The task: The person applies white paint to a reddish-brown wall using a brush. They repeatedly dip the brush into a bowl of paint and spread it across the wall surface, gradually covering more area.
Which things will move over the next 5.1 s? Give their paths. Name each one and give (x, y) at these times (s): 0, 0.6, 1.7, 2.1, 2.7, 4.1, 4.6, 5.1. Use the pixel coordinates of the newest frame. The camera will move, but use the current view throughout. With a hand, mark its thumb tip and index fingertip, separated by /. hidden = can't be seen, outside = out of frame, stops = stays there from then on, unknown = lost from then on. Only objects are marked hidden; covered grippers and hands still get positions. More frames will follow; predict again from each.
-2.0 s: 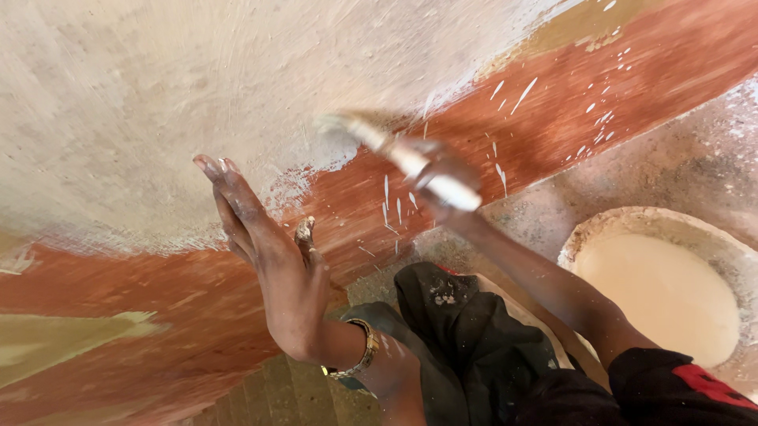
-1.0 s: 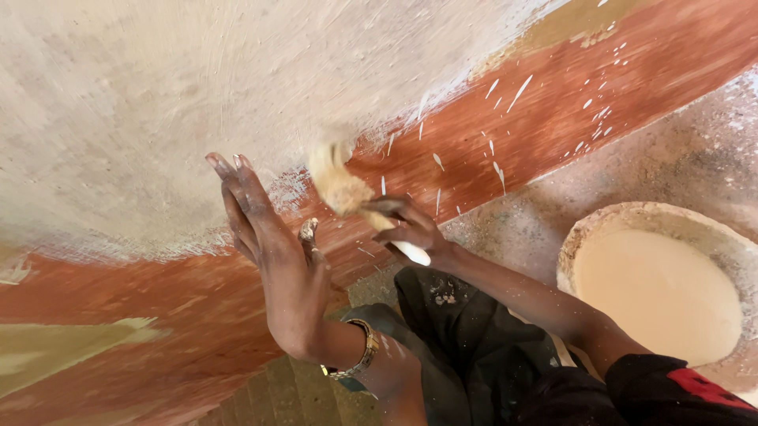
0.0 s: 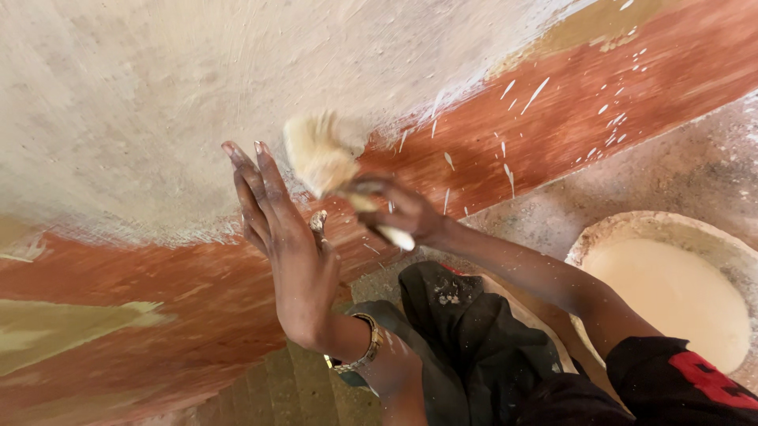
paintbrush with white handle: (343, 183) (465, 100) (372, 107) (414, 85) (289, 233) (251, 189) (262, 144) (216, 188)
left hand: (298, 223)/(263, 150) (289, 211)/(197, 164) (261, 249)/(164, 188) (264, 246)/(169, 184) (260, 237)/(166, 190) (240, 253)/(134, 233) (234, 266)/(144, 224) (235, 191)/(201, 184)
right hand: (354, 221)/(351, 212) (467, 145)/(478, 131) (388, 137)/(395, 127) (386, 109)/(401, 98) (299, 253)/(294, 246) (249, 211)/(250, 203) (253, 175)/(247, 169) (237, 224)/(218, 207)

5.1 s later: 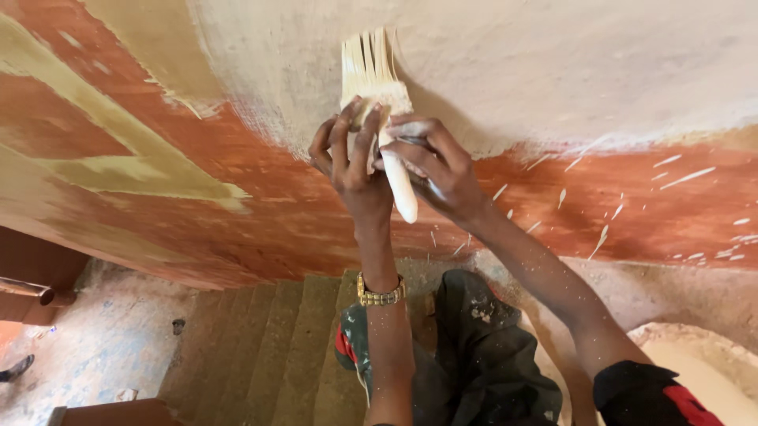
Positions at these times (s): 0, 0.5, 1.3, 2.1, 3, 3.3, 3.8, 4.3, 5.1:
paintbrush with white handle: (383, 122) (319, 143) (351, 146) (221, 162) (262, 126) (231, 136) (404, 147) (170, 137) (300, 148)
left hand: (388, 132)/(374, 112) (332, 149)/(309, 140) (361, 141)/(338, 132) (235, 144)/(218, 141) (280, 127)/(260, 117) (285, 114)/(259, 110) (405, 139)/(376, 124) (206, 114)/(192, 112) (314, 156)/(298, 153)
right hand: (380, 161)/(381, 140) (453, 175)/(456, 169) (457, 179)/(457, 175) (458, 182)/(457, 179) (455, 188)/(452, 186) (458, 188)/(456, 186) (455, 189)/(454, 184) (456, 190)/(454, 188) (469, 182)/(467, 181)

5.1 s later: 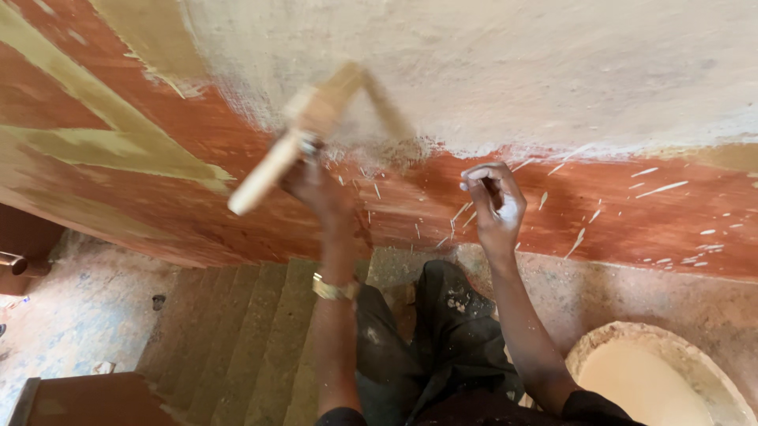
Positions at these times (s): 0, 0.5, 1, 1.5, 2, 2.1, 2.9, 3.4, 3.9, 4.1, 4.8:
paintbrush with white handle: (298, 134) (244, 130) (332, 127) (226, 109) (398, 140) (341, 126) (333, 122) (232, 120) (339, 111) (422, 126) (491, 162)
left hand: (313, 142)/(296, 139) (265, 110)/(246, 105) (345, 125)/(307, 114) (283, 111)/(251, 113) (389, 128)/(355, 116) (354, 114)/(321, 105) (379, 113)/(351, 108) (308, 99)/(281, 98) (360, 104)/(336, 103) (432, 123)/(418, 117) (484, 158)/(494, 156)
right hand: (471, 178)/(470, 176) (471, 146)/(498, 109) (482, 161)/(506, 131) (481, 169)/(498, 146) (479, 166)/(492, 150) (479, 167)/(490, 153) (466, 176)/(473, 163) (470, 175)/(475, 166) (467, 177)/(470, 170) (483, 178)/(489, 167) (504, 196)/(521, 183)

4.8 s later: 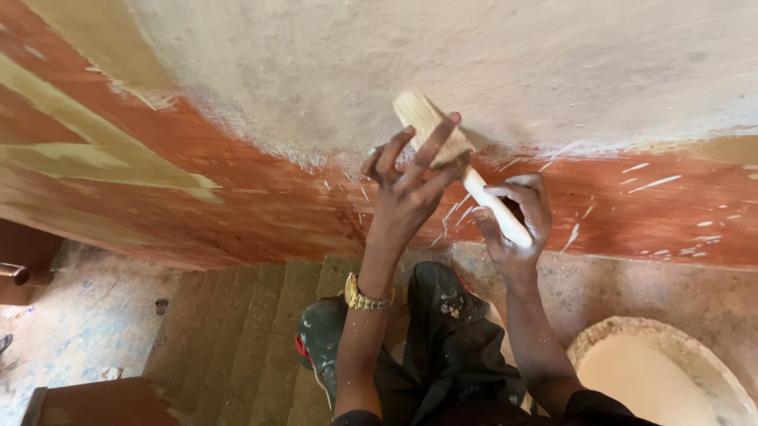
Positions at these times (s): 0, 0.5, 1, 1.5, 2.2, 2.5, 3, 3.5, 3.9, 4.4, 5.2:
paintbrush with white handle: (462, 168) (486, 186) (646, 191) (456, 176) (456, 153) (479, 137) (450, 130) (589, 83) (469, 139) (425, 143) (427, 132)
left hand: (456, 163)/(466, 161) (467, 186)/(488, 181) (429, 195)/(392, 135) (436, 197)/(386, 127) (410, 181)/(366, 119) (415, 181)/(349, 125) (430, 193)/(378, 119) (413, 172)/(373, 75) (402, 176)/(356, 89) (393, 183)/(343, 92) (351, 184)/(327, 90)
right hand: (476, 204)/(492, 189) (525, 201)/(502, 190) (663, 256)/(666, 222) (465, 204)/(469, 190) (487, 175)/(509, 158) (507, 162)/(530, 142) (458, 162)/(470, 148) (552, 123)/(572, 114) (478, 157)/(477, 150) (447, 164)/(447, 149) (461, 128)/(464, 111)

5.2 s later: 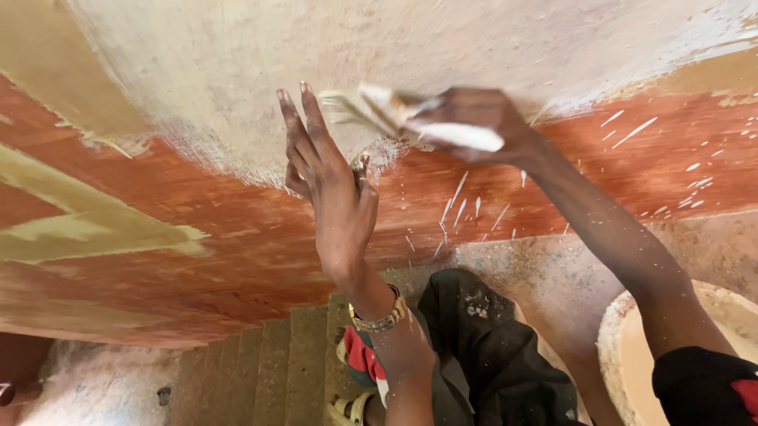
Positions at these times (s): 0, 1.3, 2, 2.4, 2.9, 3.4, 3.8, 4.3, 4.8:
paintbrush with white handle: (405, 122) (394, 118) (411, 110) (396, 116) (429, 79) (428, 112) (399, 144) (410, 147) (377, 149)
left hand: (342, 184)/(305, 92) (341, 184)/(253, 99) (333, 192)/(281, 92) (334, 187)/(284, 93) (332, 194)/(302, 93) (316, 185)/(258, 120) (307, 170)/(247, 138) (341, 164)/(290, 135) (286, 144)/(242, 110)
right hand: (435, 112)/(434, 95) (418, 124)/(417, 105) (418, 123)/(420, 109) (409, 140)/(410, 124) (414, 113)/(424, 92) (400, 130)/(411, 113) (390, 145)/(396, 138) (390, 144)/(391, 132) (394, 172)/(383, 160)

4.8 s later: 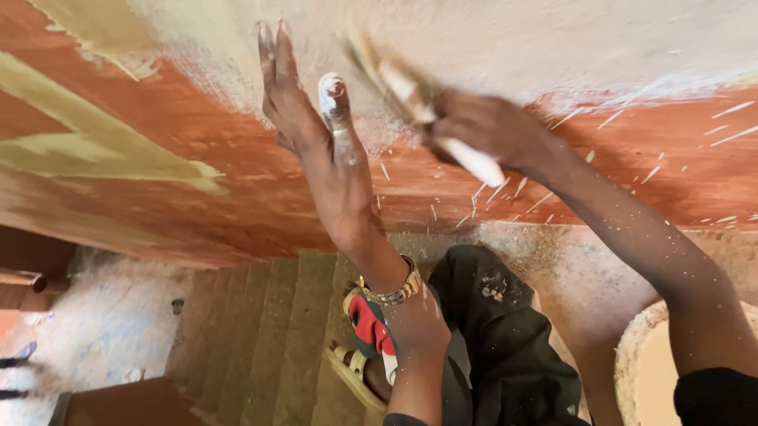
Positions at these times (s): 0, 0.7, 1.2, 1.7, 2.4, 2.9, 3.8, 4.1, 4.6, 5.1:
paintbrush with white handle: (424, 112) (469, 93) (579, 25) (711, 34) (693, 43) (675, 55) (564, 71) (606, 54) (443, 127) outside
left hand: (335, 92)/(285, 43) (379, 86)/(320, 29) (390, 110)/(356, 31) (431, 92)/(381, 26) (446, 149)/(461, 43) (494, 140)/(463, 40) (472, 101)/(419, 11) (461, 99)/(412, 10) (431, 101)/(395, 20) (403, 123)/(381, 34)
right hand: (438, 142)/(429, 126) (483, 109)/(475, 96) (552, 47)/(546, 30) (640, 33)/(653, 17) (649, 68)/(671, 55) (615, 89)/(628, 74) (548, 110)/(561, 95) (593, 91)/(609, 71) (453, 152)/(455, 139) (756, 69)/outside

